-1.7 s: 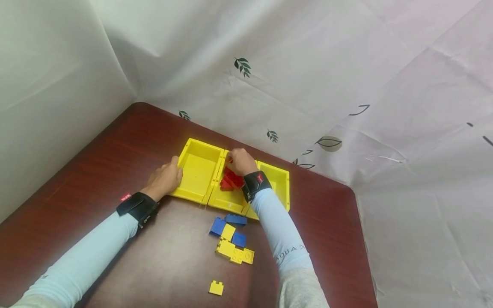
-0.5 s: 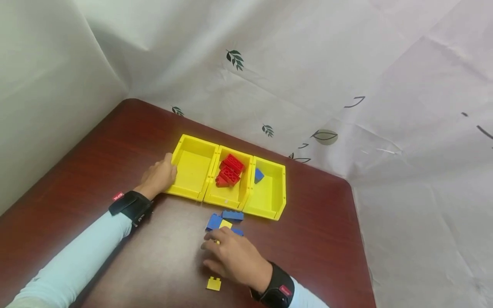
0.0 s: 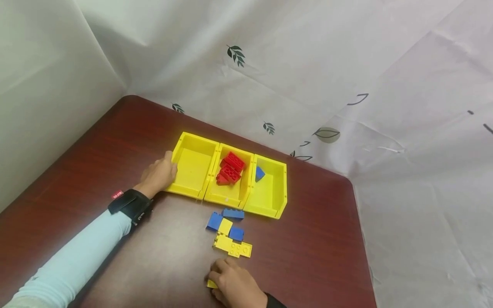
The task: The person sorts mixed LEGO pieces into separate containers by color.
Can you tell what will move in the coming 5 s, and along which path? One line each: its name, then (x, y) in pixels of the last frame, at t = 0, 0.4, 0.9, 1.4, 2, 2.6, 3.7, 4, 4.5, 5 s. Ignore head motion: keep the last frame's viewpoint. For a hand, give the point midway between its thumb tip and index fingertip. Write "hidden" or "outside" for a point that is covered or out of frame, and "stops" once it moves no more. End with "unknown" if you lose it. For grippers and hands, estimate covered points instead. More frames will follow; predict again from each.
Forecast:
small yellow LEGO brick: (212, 283) (211, 283) (211, 284) (212, 268) (196, 180) (188, 152) hidden hidden (189, 163) (189, 163)
right hand: (209, 293) (210, 291) (207, 292) (209, 275) (188, 184) (185, 152) (184, 161) (182, 158) (190, 162) (210, 222)

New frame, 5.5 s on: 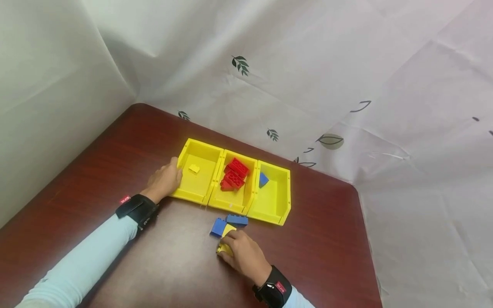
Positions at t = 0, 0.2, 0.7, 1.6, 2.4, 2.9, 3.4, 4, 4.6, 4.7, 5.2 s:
larger yellow LEGO brick: (224, 249) (223, 250) (224, 253) (218, 233) (192, 152) (191, 157) hidden hidden (196, 163) stops
right hand: (219, 253) (219, 255) (218, 258) (210, 235) (188, 154) (188, 163) (188, 165) (187, 151) (202, 210) (205, 219) (211, 231)

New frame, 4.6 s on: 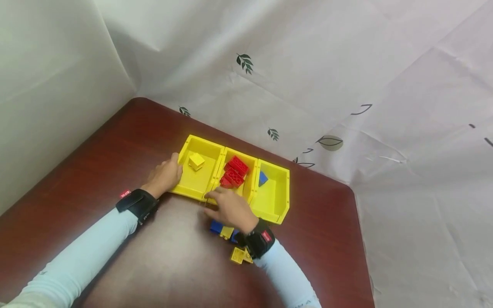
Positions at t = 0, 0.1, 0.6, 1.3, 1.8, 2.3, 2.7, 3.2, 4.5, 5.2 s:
blue square LEGO brick: (216, 227) (216, 227) (216, 225) (216, 225) (209, 214) (253, 166) (269, 165) (268, 169) (266, 173) (266, 174)
right hand: (202, 206) (205, 216) (210, 228) (210, 229) (204, 216) (249, 166) (268, 164) (265, 170) (266, 172) (256, 192)

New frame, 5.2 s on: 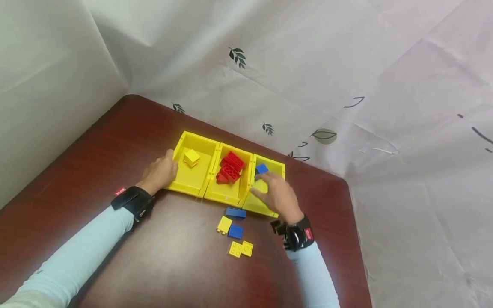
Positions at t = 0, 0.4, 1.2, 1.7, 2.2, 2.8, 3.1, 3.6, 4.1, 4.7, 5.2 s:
small yellow LEGO brick: (236, 249) (236, 249) (234, 251) (235, 252) (223, 249) (199, 172) (193, 151) hidden hidden hidden hidden
right hand: (252, 187) (235, 235) (233, 257) (234, 258) (222, 254) (195, 175) (189, 153) (187, 154) (186, 154) (187, 151) (197, 162)

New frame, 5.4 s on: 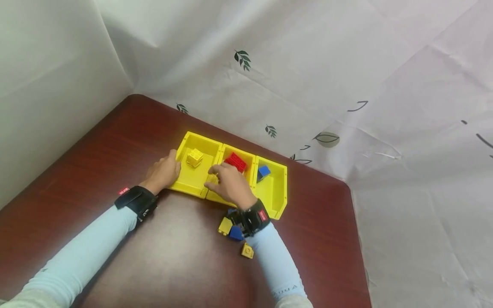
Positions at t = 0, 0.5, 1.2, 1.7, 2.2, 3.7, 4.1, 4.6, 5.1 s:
small yellow LEGO brick: (247, 251) (247, 251) (247, 250) (247, 250) (246, 247) hidden hidden hidden (188, 177)
right hand: (206, 180) (232, 226) (246, 255) (245, 256) (244, 250) (186, 174) (184, 174) (184, 175) (190, 171)

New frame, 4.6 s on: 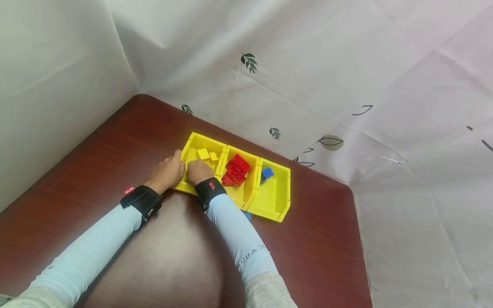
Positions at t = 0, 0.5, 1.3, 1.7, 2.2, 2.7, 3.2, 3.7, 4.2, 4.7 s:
yellow square LEGO brick: (228, 227) (228, 227) (228, 227) (226, 228) (225, 228) (225, 228) (221, 224) (206, 182) hidden hidden
right hand: (188, 175) (196, 171) (221, 226) (224, 233) (223, 233) (223, 233) (219, 226) (201, 185) (190, 164) (188, 166)

